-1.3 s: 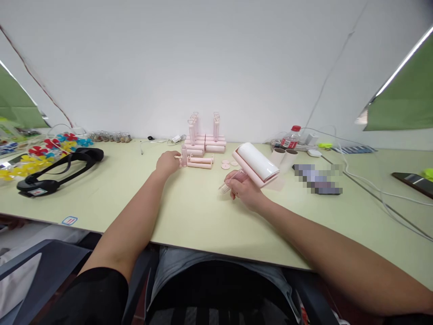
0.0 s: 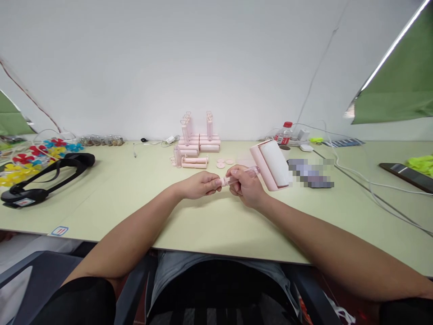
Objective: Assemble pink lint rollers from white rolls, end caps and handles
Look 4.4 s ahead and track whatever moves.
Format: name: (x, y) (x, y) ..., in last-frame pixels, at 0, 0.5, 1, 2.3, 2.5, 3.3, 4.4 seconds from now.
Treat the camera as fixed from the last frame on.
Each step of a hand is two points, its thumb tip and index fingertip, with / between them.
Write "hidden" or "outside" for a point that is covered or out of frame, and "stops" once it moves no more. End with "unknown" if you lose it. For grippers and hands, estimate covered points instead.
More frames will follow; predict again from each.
pink lint roller with white roll: (271, 165) (277, 168) (271, 163) (230, 151) (229, 156) (231, 163) (231, 142)
pink heart-loop handle cap: (221, 181) (222, 184) (224, 180) (184, 157) (184, 158) (190, 161) hidden
translucent roller cover: hidden hidden hidden (250, 177) (254, 156) (247, 163) (236, 140)
left hand: (246, 182)/(238, 194) (246, 182)/(240, 194) (248, 180)/(240, 192) (208, 155)/(203, 166) (209, 155)/(202, 166) (214, 156)/(206, 168) (214, 139)/(209, 153)
right hand: (251, 171)/(250, 177) (252, 175)/(250, 180) (251, 166)/(252, 175) (264, 165)/(262, 157) (276, 144)/(273, 147) (266, 152)/(265, 154) (279, 143)/(270, 146)

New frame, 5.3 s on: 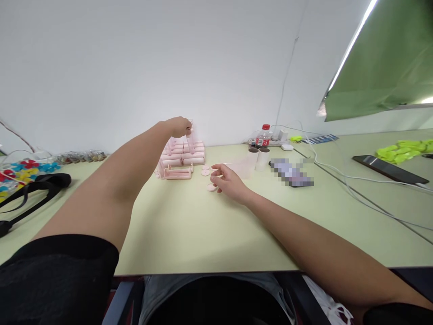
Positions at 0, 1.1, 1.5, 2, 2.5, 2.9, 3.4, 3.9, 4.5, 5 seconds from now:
white adhesive roll: (262, 158) (237, 160) (226, 161) (205, 186) (205, 186) (215, 174) (222, 176) (221, 174) (216, 167) (216, 168)
round pink roll end cap: (211, 188) (205, 179) (203, 176) (203, 174) (203, 173) (213, 167) (223, 162) (224, 159) hidden hidden
round pink roll end cap: (206, 172) (206, 172) hidden hidden hidden hidden hidden (206, 191) (201, 166) (202, 168)
left hand: (207, 135)/(208, 135) (235, 186)/(236, 186) (227, 177)/(219, 181) (222, 174)/(224, 173) (216, 171)/(209, 152) (220, 174)/(223, 158) (229, 181)/(230, 178) (228, 194)/(227, 191) (224, 170)/(220, 164) (224, 169)/(221, 164)

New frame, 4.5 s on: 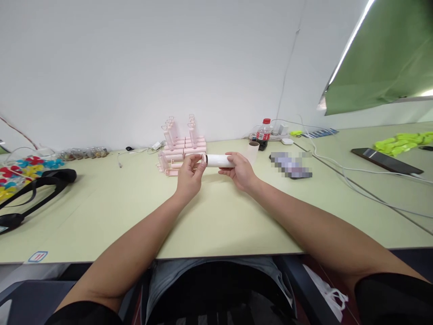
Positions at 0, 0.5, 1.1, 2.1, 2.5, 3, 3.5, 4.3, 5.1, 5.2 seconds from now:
white adhesive roll: (219, 161) (219, 161) (226, 157) (232, 155) (227, 159) (224, 161) (213, 171) (207, 179) stops
round pink roll end cap: (204, 160) (205, 161) (214, 152) (220, 162) (215, 167) (213, 170) (207, 183) hidden hidden hidden
pink roller head frame: (173, 172) (173, 172) (173, 172) (183, 174) (185, 174) (186, 174) (193, 183) (197, 183) (200, 186) (200, 186)
left hand: (227, 163)/(222, 158) (226, 163)/(223, 158) (219, 159)/(200, 144) (213, 169)/(219, 163) (204, 173)/(206, 172) (214, 172)/(206, 180) (223, 170)/(220, 164) (225, 156)/(222, 164) stops
right hand: (248, 158)/(247, 155) (247, 158)/(246, 156) (255, 155)/(256, 153) (253, 151)/(261, 146) (248, 156)/(255, 147) (245, 158)/(252, 148) (236, 165)/(239, 159) (227, 176)/(229, 164) (225, 187)/(225, 165) (225, 188)/(225, 165)

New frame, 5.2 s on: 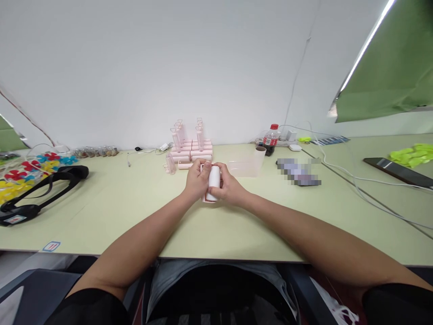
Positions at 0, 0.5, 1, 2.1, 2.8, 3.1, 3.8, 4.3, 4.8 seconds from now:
pink roller head frame: (207, 187) (207, 187) (207, 189) (209, 187) (216, 190) stops
clear pink roller handle: hidden hidden hidden (175, 160) (210, 176) (213, 172) (234, 171) stops
left hand: (232, 160)/(230, 167) (232, 161)/(229, 167) (227, 160)/(232, 167) (199, 157)/(194, 157) (189, 166)/(190, 162) (190, 171)/(189, 167) (233, 171)/(230, 175) (235, 170)/(233, 176) (236, 176)/(229, 185)
right hand: (231, 190)/(231, 168) (231, 191)/(230, 167) (232, 192)/(232, 161) (239, 178)/(234, 167) (232, 186)/(230, 178) (234, 185)/(233, 179) (242, 169)/(242, 168) (243, 169)/(238, 169) (246, 172)/(239, 173)

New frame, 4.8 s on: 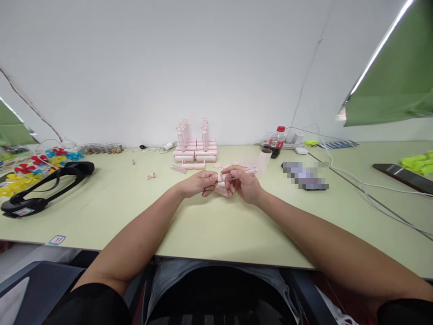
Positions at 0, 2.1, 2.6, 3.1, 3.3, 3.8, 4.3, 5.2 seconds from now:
white adhesive roll: (221, 185) (213, 187) (203, 160) (204, 161) (204, 162) (208, 166) (211, 174) (214, 178)
pink roller head frame: (221, 191) hidden (208, 166) (209, 167) (209, 168) (212, 172) (215, 179) (216, 184)
clear pink roller handle: (240, 173) (221, 180) (216, 178) (217, 178) (221, 183) (223, 189) (227, 195) (227, 193)
pink heart-loop handle cap: (219, 178) (228, 204) hidden hidden hidden (237, 207) stops
left hand: (241, 176)/(233, 186) (241, 197)/(239, 190) (229, 165)/(226, 166) (227, 165)/(226, 167) (228, 168)/(227, 168) (233, 173)/(229, 175) (236, 179)/(228, 182) unknown
right hand: (250, 173)/(243, 174) (235, 194)/(237, 190) (237, 186)/(242, 184) (236, 184)/(240, 183) (235, 184)/(237, 184) (236, 186)/(239, 191) (239, 187)/(251, 193) (243, 181)/(253, 188)

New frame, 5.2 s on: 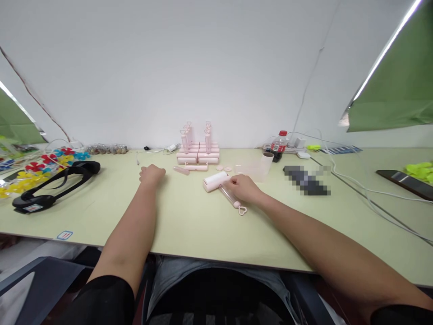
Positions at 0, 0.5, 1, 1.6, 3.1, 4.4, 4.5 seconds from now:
white adhesive roll: (215, 180) (215, 180) (215, 180) (217, 177) (225, 178) (227, 168) (229, 167)
pink roller head frame: (217, 185) (217, 185) (217, 185) (220, 184) (219, 183) (223, 171) (226, 170)
clear pink roller handle: (229, 195) (230, 195) (230, 195) (230, 195) (202, 190) (214, 178) hidden
pink heart-loop handle cap: (241, 209) (241, 209) (241, 209) (241, 209) (187, 198) (205, 184) hidden
translucent roller cover: (250, 174) (250, 174) (250, 174) (243, 172) (227, 178) (229, 168) (232, 168)
right hand: (245, 183)/(255, 191) (287, 157)/(291, 148) (283, 163)/(295, 153) (267, 171)/(265, 169) (246, 180)/(244, 169) (243, 183)/(246, 165) (246, 177)/(249, 167)

